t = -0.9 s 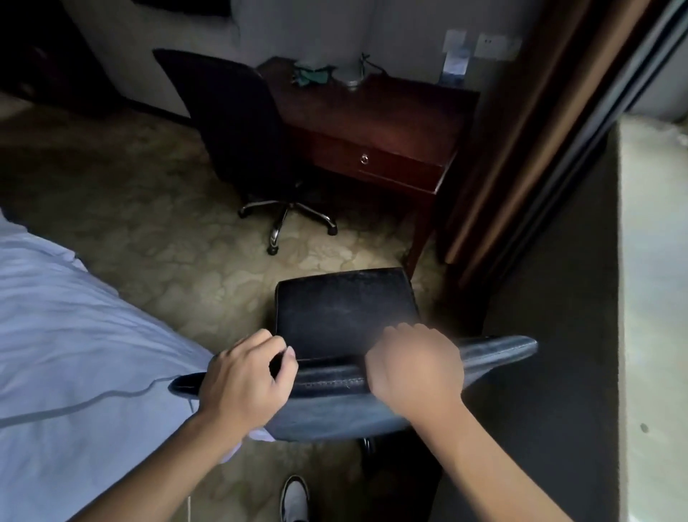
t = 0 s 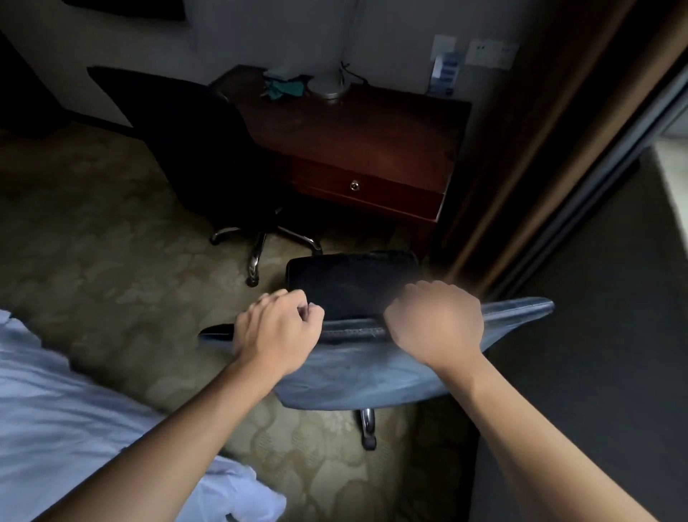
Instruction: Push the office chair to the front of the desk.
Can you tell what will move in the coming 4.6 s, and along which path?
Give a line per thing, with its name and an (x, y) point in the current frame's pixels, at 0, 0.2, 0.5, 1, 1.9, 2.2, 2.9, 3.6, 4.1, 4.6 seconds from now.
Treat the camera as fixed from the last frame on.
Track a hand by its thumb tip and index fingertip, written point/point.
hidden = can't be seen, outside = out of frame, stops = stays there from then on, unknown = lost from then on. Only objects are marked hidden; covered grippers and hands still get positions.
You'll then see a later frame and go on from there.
black leather office chair: (368, 357) (353, 322) (343, 300) (324, 322) (339, 315) (334, 298) (315, 267) (275, 286) (236, 250) (255, 197)
left hand: (309, 306)/(295, 325) (297, 269)/(288, 286) (280, 257)/(270, 271) (258, 277)/(248, 290) (271, 267)/(269, 284) (265, 243)/(259, 261) (240, 218)/(236, 237) (220, 236)/(216, 251) (201, 191)/(198, 208) (234, 149)/(232, 164)
right hand: (401, 298)/(423, 320) (389, 263)/(409, 282) (363, 255)/(379, 274) (342, 283)/(354, 298) (370, 265)/(381, 280) (358, 248)/(367, 261) (326, 208)/(335, 221) (332, 239)/(353, 240) (294, 214)/(298, 229) (319, 161)/(319, 171)

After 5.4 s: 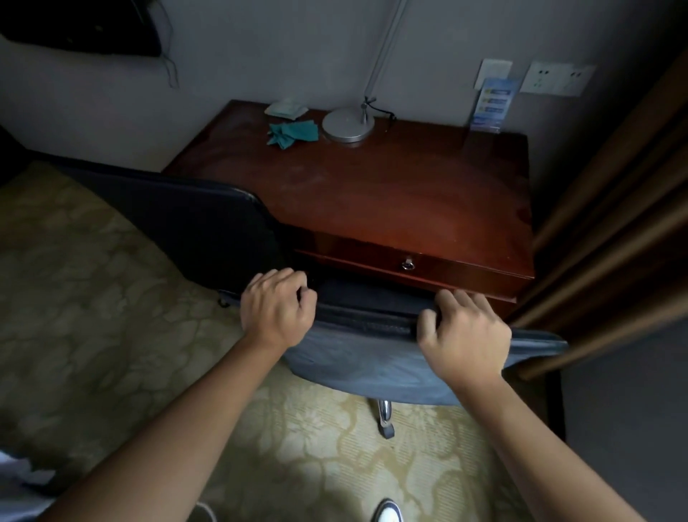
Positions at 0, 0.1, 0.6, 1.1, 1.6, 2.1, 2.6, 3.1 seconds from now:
black leather office chair: (378, 351) (377, 357) (343, 394) (357, 327) (365, 295) (379, 260) (397, 247) (405, 247)
left hand: (302, 287)/(297, 302) (302, 293)/(298, 308) (272, 317)/(269, 333) (304, 247)/(298, 264) (316, 226)/(314, 239) (340, 196)/(337, 208) (364, 196)/(360, 206) (364, 194)/(360, 205)
right hand: (439, 312)/(444, 327) (451, 316)/(457, 333) (462, 387)/(465, 418) (495, 306)/(491, 332) (510, 272)/(505, 290) (512, 234)/(513, 251) (529, 221)/(528, 235) (529, 219)/(530, 236)

